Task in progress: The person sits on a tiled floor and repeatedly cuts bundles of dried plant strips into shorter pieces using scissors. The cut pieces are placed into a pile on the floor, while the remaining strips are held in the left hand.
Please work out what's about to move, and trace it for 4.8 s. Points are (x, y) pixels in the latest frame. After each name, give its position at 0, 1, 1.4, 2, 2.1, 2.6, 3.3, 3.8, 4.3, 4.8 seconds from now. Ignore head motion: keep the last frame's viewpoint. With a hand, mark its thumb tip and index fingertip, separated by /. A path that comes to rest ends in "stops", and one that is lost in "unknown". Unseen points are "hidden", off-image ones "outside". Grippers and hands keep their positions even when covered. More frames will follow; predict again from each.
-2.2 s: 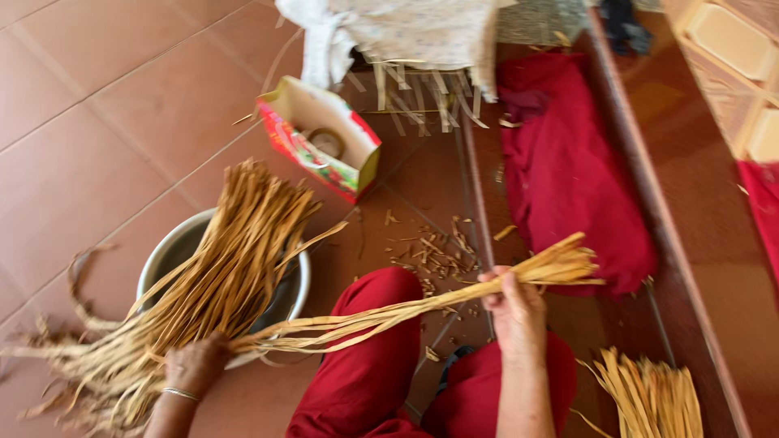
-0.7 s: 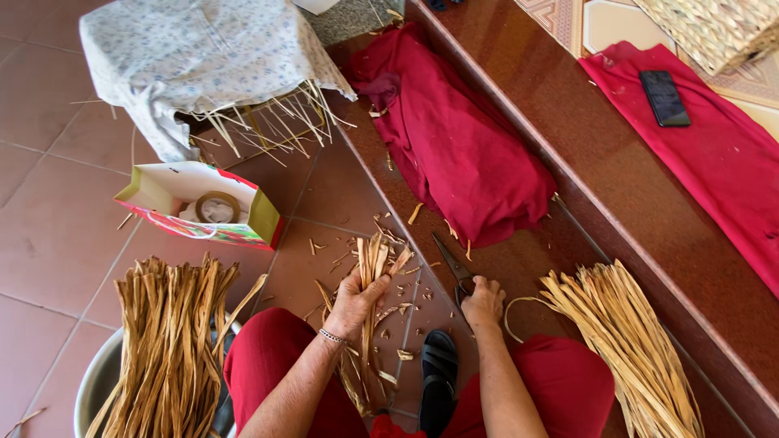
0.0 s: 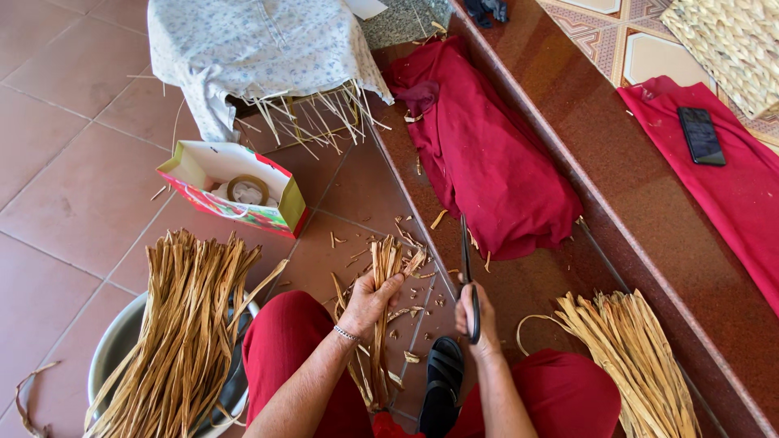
black scissors: (469, 286) (430, 322) (439, 321) (420, 322) (421, 320) (426, 316) (429, 313) (435, 313) (429, 313) (427, 315)
left hand: (399, 277)/(399, 283) (403, 285)/(400, 288) (388, 274)/(392, 286) (401, 281)/(398, 277) (402, 283)/(398, 280) (404, 280)/(402, 283) (404, 280)/(408, 281) (400, 277)/(398, 259) (400, 273)/(402, 279) (400, 279)/(396, 280)
right hand: (462, 283)/(457, 277) (433, 324)/(419, 311) (438, 326)/(423, 310) (427, 323)/(410, 322) (427, 320)/(411, 324) (429, 316)/(415, 314) (431, 317)/(425, 296) (432, 315)/(429, 299) (435, 316)/(416, 305) (438, 314)/(414, 314)

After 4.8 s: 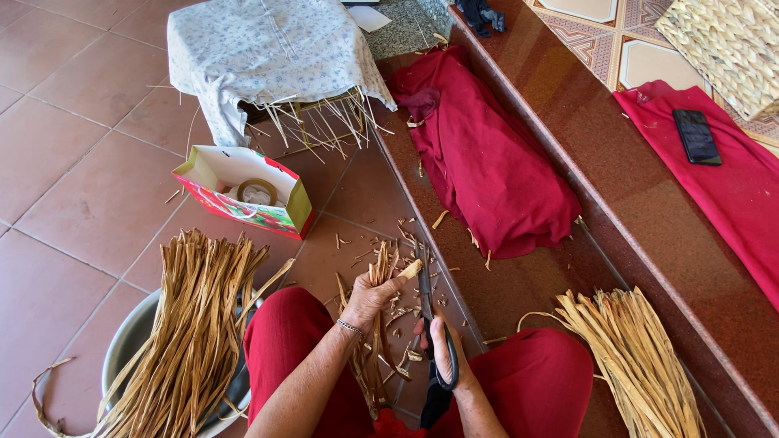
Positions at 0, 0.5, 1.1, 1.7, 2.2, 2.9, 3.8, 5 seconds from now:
right hand: (441, 313)/(417, 315) (436, 319)/(420, 306) (437, 317)/(421, 314) (431, 319)/(413, 310) (427, 322)/(423, 303) (427, 323)/(422, 305) (437, 316)/(420, 308) (442, 321)/(426, 303)

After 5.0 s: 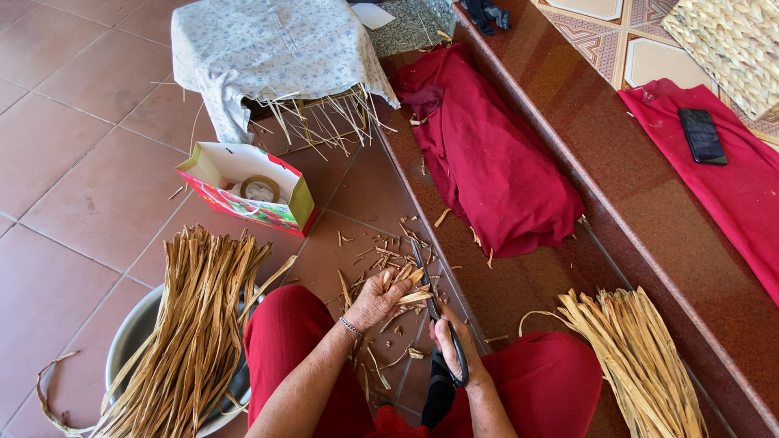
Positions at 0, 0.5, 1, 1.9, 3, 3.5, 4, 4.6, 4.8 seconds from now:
black scissors: (437, 314) (436, 313) (433, 319) (482, 290) (490, 287) stops
small bundle of dried plant strips: (376, 307) (377, 306) (377, 306) (378, 312) (392, 318) (413, 300) (469, 302) (411, 354) (400, 345)
left hand: (409, 282)/(408, 289) (414, 280)/(411, 289) (411, 282)/(411, 289) (419, 296)/(419, 293) (428, 304)/(425, 303) (403, 262)/(401, 257) (422, 298)/(448, 308) (356, 228)/(362, 236) (347, 218)/(357, 220)
right hand: (444, 319)/(428, 301) (442, 318)/(425, 309) (443, 325)/(422, 313) (477, 304)/(493, 277) (425, 280)/(414, 259) (411, 302)/(399, 304) (504, 294)/(491, 288) (438, 345)/(427, 349) (413, 356)/(408, 358)

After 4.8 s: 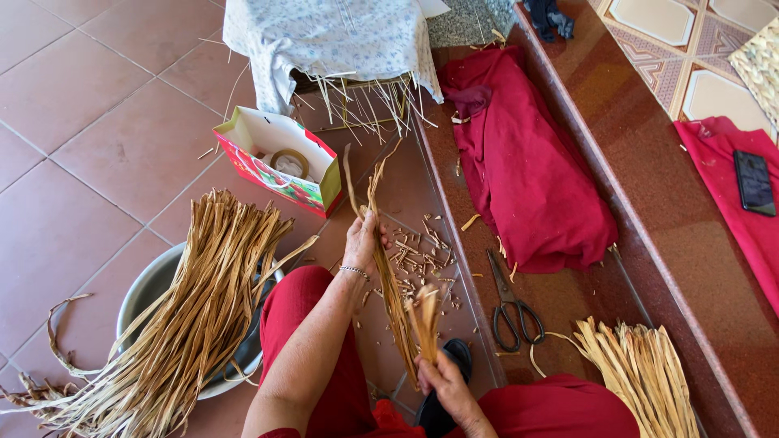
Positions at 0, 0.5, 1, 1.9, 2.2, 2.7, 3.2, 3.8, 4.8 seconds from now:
black scissors: (508, 301) (508, 301) (508, 301) (504, 299) (509, 289) (435, 318) (444, 312) (451, 308) (464, 310)
small bundle of dried plant strips: (404, 341) (409, 319) (390, 281) (385, 280) (387, 279) (390, 287) stops
left hand: (371, 206)/(380, 210) (381, 205)/(391, 203) (415, 240)/(413, 245) (418, 261)/(415, 255) (412, 247)/(408, 241) (418, 251)/(411, 245) (423, 255)/(414, 253) (425, 264)/(420, 259) (421, 261)/(416, 257)
right hand: (416, 354)/(409, 355) (387, 381)/(395, 376) (429, 314)/(429, 303) (494, 313)/(519, 299) (497, 279)/(498, 276) (448, 315)/(426, 301) (452, 313)/(429, 301) (458, 311)/(435, 304) (466, 313)/(448, 300)

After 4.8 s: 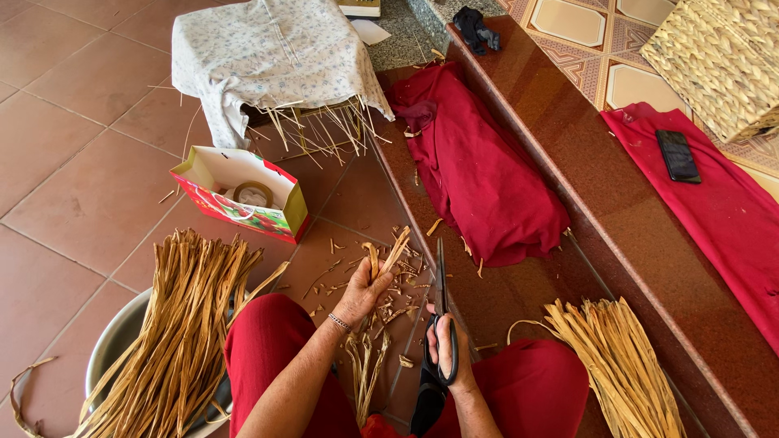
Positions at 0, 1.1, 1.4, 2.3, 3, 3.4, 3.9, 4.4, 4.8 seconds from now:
black scissors: (441, 313) (439, 316) (430, 327) (451, 313) (473, 299) (473, 297) (448, 308) (421, 335) (424, 333)
left hand: (395, 272)/(390, 269) (388, 292)/(402, 282) (378, 290)/(390, 276) (372, 286)/(384, 285) (387, 286)/(390, 286) (390, 283)/(392, 279) (388, 272)/(392, 273) stops
right hand: (446, 316)/(428, 307) (467, 320)/(414, 315) (461, 332)/(407, 327) (447, 306)/(432, 309) (465, 312)/(487, 286) (467, 313)/(492, 290) (456, 313)/(438, 298) (422, 342)/(413, 326) (430, 337)/(412, 328)

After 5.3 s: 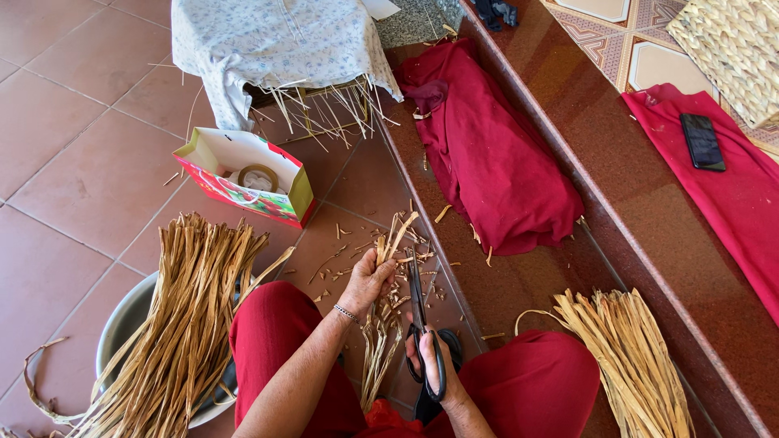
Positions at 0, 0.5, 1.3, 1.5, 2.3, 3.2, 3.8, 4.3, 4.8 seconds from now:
black scissors: (420, 325) (434, 316) (444, 276) (467, 277) (476, 273) stops
small bundle of dried plant strips: (377, 299) (368, 294) (355, 295) (350, 299) (388, 307) outside outside outside outside
left hand: (395, 260)/(392, 262) (375, 250)/(379, 262) (352, 264)/(360, 254) (356, 268)/(364, 260) (413, 281)/(418, 261) (378, 264)/(382, 253) (370, 271)/(375, 263) (367, 271)/(374, 264) (356, 273)/(362, 269)
right hand: (429, 330)/(412, 315) (441, 321)/(419, 316) (436, 295)/(454, 274) (460, 289)/(474, 263) (374, 310)/(381, 302) outside outside (646, 418)/(657, 420) (613, 366)/(622, 358)

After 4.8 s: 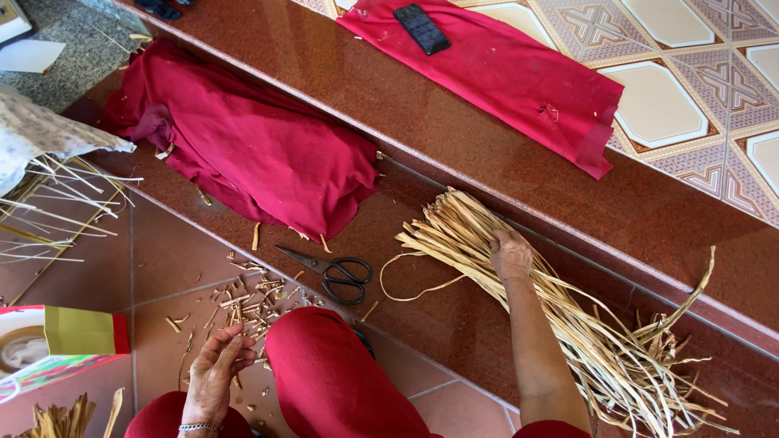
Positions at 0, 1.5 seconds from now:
left hand: (235, 338)/(242, 326) (155, 428)/(142, 430)
right hand: (491, 237)/(493, 227) (353, 213)/(352, 209)

